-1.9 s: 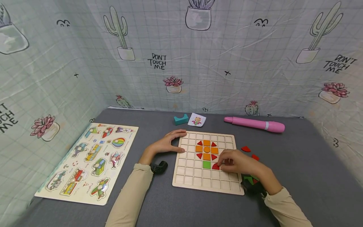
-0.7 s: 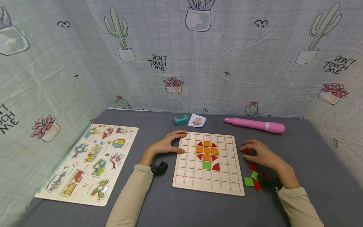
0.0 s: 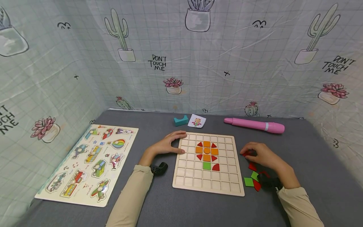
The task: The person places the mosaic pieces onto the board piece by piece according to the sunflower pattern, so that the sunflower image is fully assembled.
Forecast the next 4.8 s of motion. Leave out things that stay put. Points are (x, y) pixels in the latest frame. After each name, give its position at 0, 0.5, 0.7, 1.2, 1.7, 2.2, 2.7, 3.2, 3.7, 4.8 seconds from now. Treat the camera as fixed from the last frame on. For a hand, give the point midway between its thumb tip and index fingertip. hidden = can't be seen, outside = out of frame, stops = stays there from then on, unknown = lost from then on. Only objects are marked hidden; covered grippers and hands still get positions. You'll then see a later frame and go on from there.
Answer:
red quarter-circle mosaic piece: (247, 153) (243, 155) (240, 157) (230, 165) (229, 167) (228, 167) (225, 168) stops
right hand: (242, 156) (239, 158) (236, 160) (226, 168) (224, 171) (225, 170) (224, 169) (224, 169) (223, 167) (223, 170)

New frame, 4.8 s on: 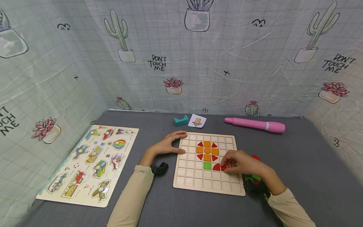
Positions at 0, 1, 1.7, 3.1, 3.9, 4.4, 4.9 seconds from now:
red quarter-circle mosaic piece: hidden hidden (253, 166) (244, 160) (220, 164) (206, 165) (200, 164)
right hand: (223, 170) (234, 165) (253, 167) (241, 163) (216, 168) (203, 169) (197, 168)

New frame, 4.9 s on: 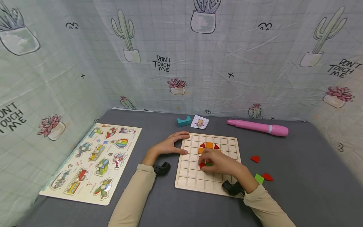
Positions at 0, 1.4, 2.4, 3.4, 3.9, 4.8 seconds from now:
red quarter-circle mosaic piece: (255, 159) hidden (255, 159) (250, 159) (248, 158) (220, 162)
right hand: (200, 169) (225, 166) (253, 163) (248, 162) (245, 162) (219, 164)

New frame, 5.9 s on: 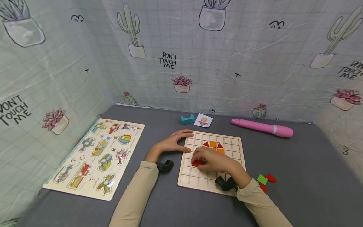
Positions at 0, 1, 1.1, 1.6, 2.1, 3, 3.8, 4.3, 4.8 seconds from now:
green square mosaic piece: (262, 180) (262, 180) (262, 180) (262, 180) (262, 180) (262, 180) (260, 174) (260, 172) (257, 170)
right hand: (193, 167) (193, 167) (193, 167) (198, 166) (215, 168) (248, 169) (255, 171) stops

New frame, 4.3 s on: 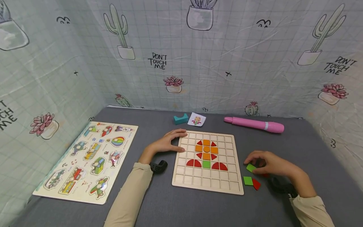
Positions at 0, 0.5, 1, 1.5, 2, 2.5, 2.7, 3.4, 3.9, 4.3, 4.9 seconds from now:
green square mosaic piece: (251, 168) (249, 167) (247, 166) (242, 165) (227, 169) (216, 175) (213, 175) (208, 175) stops
right hand: (248, 169) (248, 169) (246, 168) (240, 167) (225, 172) (214, 179) (212, 180) (208, 178) (206, 177) (214, 175) (237, 171)

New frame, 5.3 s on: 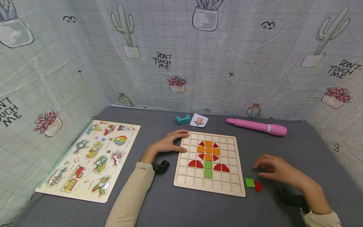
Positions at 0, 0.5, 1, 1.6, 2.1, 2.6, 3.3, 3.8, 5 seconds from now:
red quarter-circle mosaic piece: (266, 175) (265, 175) (263, 174) (259, 171) (245, 170) (227, 174) (220, 176) (216, 175) (216, 174)
right hand: (256, 173) (263, 177) (261, 177) (256, 174) (241, 175) (223, 179) (218, 178) (216, 177) (255, 187)

